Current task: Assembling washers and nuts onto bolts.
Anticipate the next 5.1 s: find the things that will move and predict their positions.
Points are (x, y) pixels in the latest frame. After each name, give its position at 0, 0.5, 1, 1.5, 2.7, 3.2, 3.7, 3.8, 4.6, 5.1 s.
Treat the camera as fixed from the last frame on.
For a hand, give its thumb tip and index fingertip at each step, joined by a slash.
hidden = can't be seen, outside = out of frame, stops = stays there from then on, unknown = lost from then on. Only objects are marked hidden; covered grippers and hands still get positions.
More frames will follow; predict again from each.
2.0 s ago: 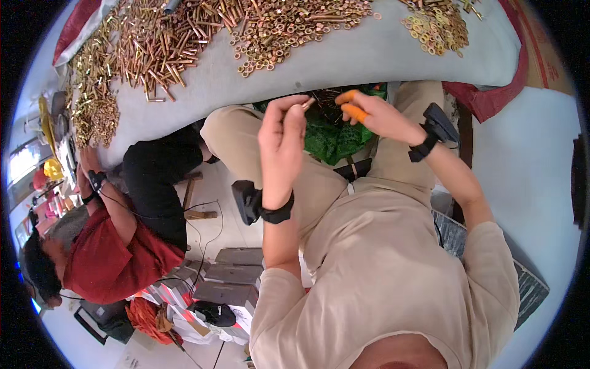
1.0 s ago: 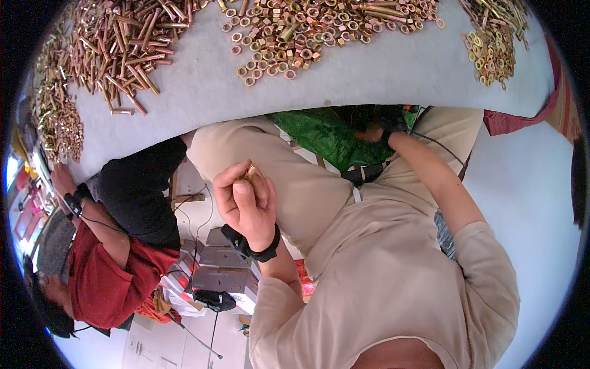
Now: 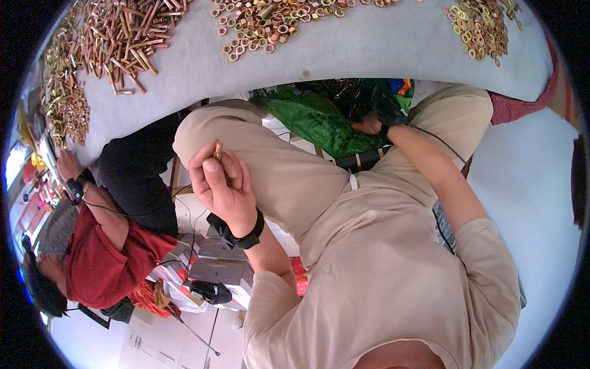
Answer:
brass bolt with sleeve: (218, 152) (207, 165) (200, 172) (203, 170) (179, 213) (179, 214) (200, 230) (201, 233) (200, 197) (197, 192)
green woven bag: (327, 118) (328, 116) (326, 115) (329, 116) (327, 136) (329, 136) (341, 158) (343, 162) (320, 122) (320, 122)
assembled brass anchor bolt: hidden hidden hidden hidden hidden hidden hidden hidden (333, 124) (352, 113)
left hand: (205, 161)/(214, 145) (198, 174)/(204, 158) (190, 179)/(196, 162) (192, 179)/(199, 161) (171, 210)/(184, 210) (171, 210)/(185, 212) (186, 227)/(196, 226) (188, 234)/(201, 234) (192, 197)/(197, 198) (185, 193)/(195, 193)
right hand: (348, 127)/(357, 121) (344, 125)/(350, 115) (338, 149)/(340, 139) (352, 153)/(344, 140) (333, 141)/(322, 141) (334, 142)/(328, 139) (347, 127)/(346, 120) (350, 128)/(348, 121) (351, 129)/(337, 115) (359, 111)/(355, 106)

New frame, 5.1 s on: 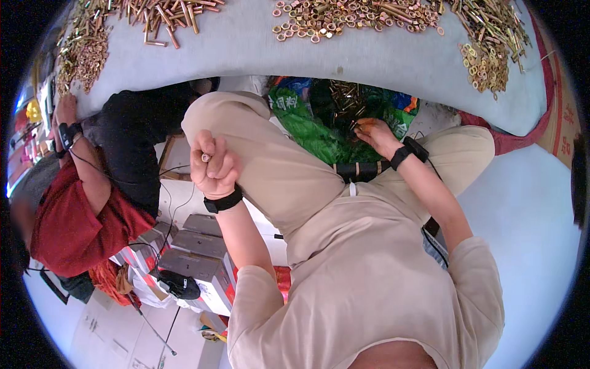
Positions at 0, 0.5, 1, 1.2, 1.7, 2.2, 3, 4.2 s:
brass bolt with sleeve: (206, 158) (204, 165) (210, 199) (211, 207) (209, 203) (200, 233) hidden hidden
green woven bag: (332, 125) (330, 130) (332, 142) hidden hidden hidden hidden hidden
left hand: (194, 154)/(202, 159) (190, 160)/(204, 158) (194, 200)/(207, 196) (190, 204)/(211, 204) (193, 206)/(214, 190) (188, 229)/(204, 225) (186, 214)/(201, 218) (200, 234)/(215, 241)
right hand: (361, 126)/(358, 121) (362, 124)/(361, 120) (346, 137)/(344, 127) unknown

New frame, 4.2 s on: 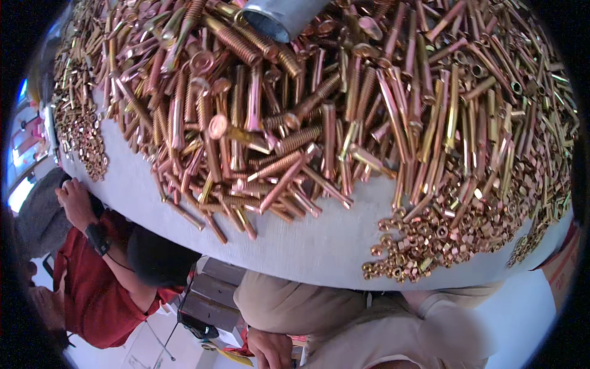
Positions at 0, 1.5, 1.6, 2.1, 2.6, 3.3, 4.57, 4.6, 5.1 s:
brass bolt with sleeve: hidden (272, 322) (272, 325) (262, 345) (262, 350) outside (367, 322) (374, 322) (419, 329)
green woven bag: hidden (377, 237) (377, 237) (368, 215) (369, 218) (364, 246) (407, 282) stops
bare copper-colored bolt: hidden hidden hidden hidden hidden hidden (469, 286) (472, 283) (507, 249)
left hand: (259, 368)/outside (262, 325)/(267, 321) (264, 329)/(266, 323) (250, 343)/(262, 342) (250, 346)/(265, 349) (258, 367)/outside (355, 327)/(364, 316) (370, 326)/(378, 315) (418, 331)/(422, 324)

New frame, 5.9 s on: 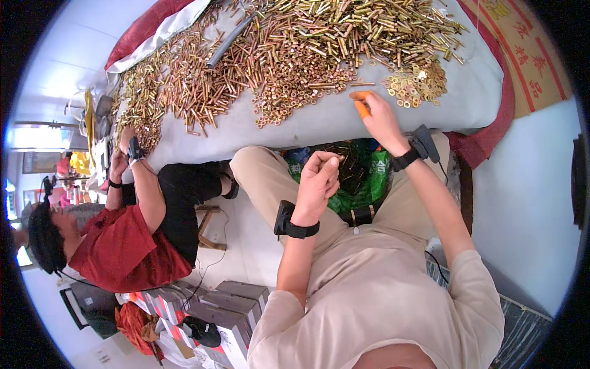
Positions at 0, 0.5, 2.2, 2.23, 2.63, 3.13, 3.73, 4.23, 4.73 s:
brass bolt with sleeve: (337, 160) (325, 147) (341, 154) (341, 154) (344, 152) (342, 148) (328, 156) (331, 168) (334, 167)
brass washer: hidden hidden hidden hidden hidden hidden (337, 148) (336, 164) (337, 164)
left hand: (334, 159)/(336, 160) (318, 145)/(321, 149) (337, 153)/(338, 157) (337, 153)/(338, 157) (338, 151)/(340, 155) (337, 147)/(340, 152) (321, 158)/(324, 159) (322, 166)/(324, 170) (326, 165)/(326, 172)
right hand: (359, 104)/(355, 96) (381, 97)/(380, 90) (387, 81)/(384, 75) (387, 81)/(385, 75) (371, 90)/(370, 82) (359, 81)/(364, 77) (342, 141)/(337, 131) (342, 169)/(340, 155) (345, 168)/(342, 155)

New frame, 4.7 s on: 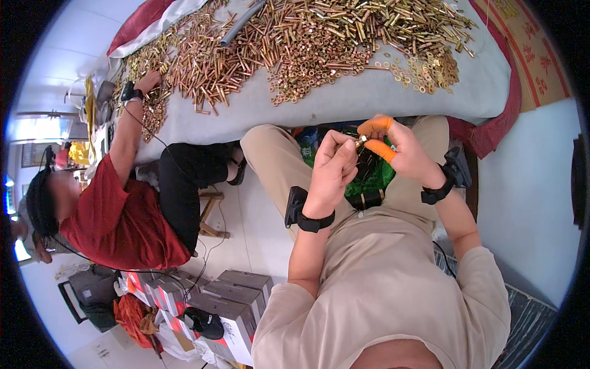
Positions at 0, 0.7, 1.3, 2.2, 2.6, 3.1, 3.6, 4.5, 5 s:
brass bolt with sleeve: (357, 143) (360, 144) (358, 143) (356, 135) (356, 131) (335, 140) (350, 143) hidden hidden
brass hex nut: (363, 138) (367, 140) hidden hidden hidden (340, 138) (354, 141) hidden hidden
left hand: (350, 141)/(349, 149) (352, 141)/(353, 147) (351, 139)/(351, 145) (363, 135)/(359, 138) (345, 129)/(344, 129) (328, 138)/(329, 143) (344, 144)/(343, 141) (320, 116)/(325, 115) (226, 107)/(269, 66)
right hand: (367, 145)/(364, 132) (369, 145)/(369, 132) (366, 142)/(362, 132) (373, 130)/(371, 128) (387, 119)/(350, 118) (370, 155)/(355, 136) (359, 140)/(359, 136) (380, 129)/(383, 151) (346, 149)/(333, 125)

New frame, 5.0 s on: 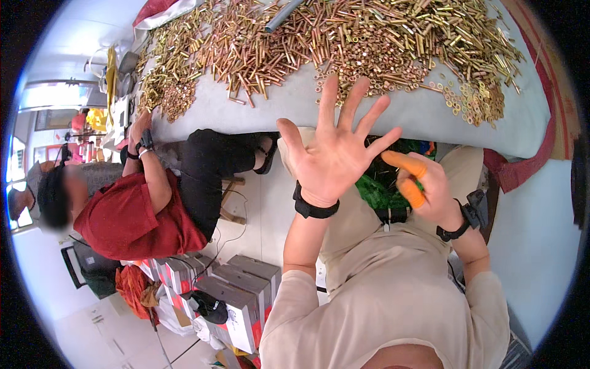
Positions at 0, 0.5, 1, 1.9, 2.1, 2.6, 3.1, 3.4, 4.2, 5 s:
bare brass bolt: hidden hidden hidden hidden hidden hidden hidden hidden (364, 140) (394, 153)
left hand: (278, 116)/(331, 75) (294, 152)/(359, 94) (296, 143)/(347, 93) (349, 131)/(358, 94) (367, 151)/(371, 98) (382, 158)/(388, 110) (335, 108)/(344, 97) (277, 87)/(264, 92) (359, 142)/(357, 139) (395, 152)/(393, 150)
right hand: (395, 181)/(389, 155) (363, 207)/(371, 157) (365, 217)/(370, 175) (379, 145)/(373, 130) (388, 139)/(372, 119) (391, 142)/(368, 132) (390, 162)/(380, 148) (417, 164)/(407, 157) (425, 51)/(421, 36) (445, 118)/(442, 106)

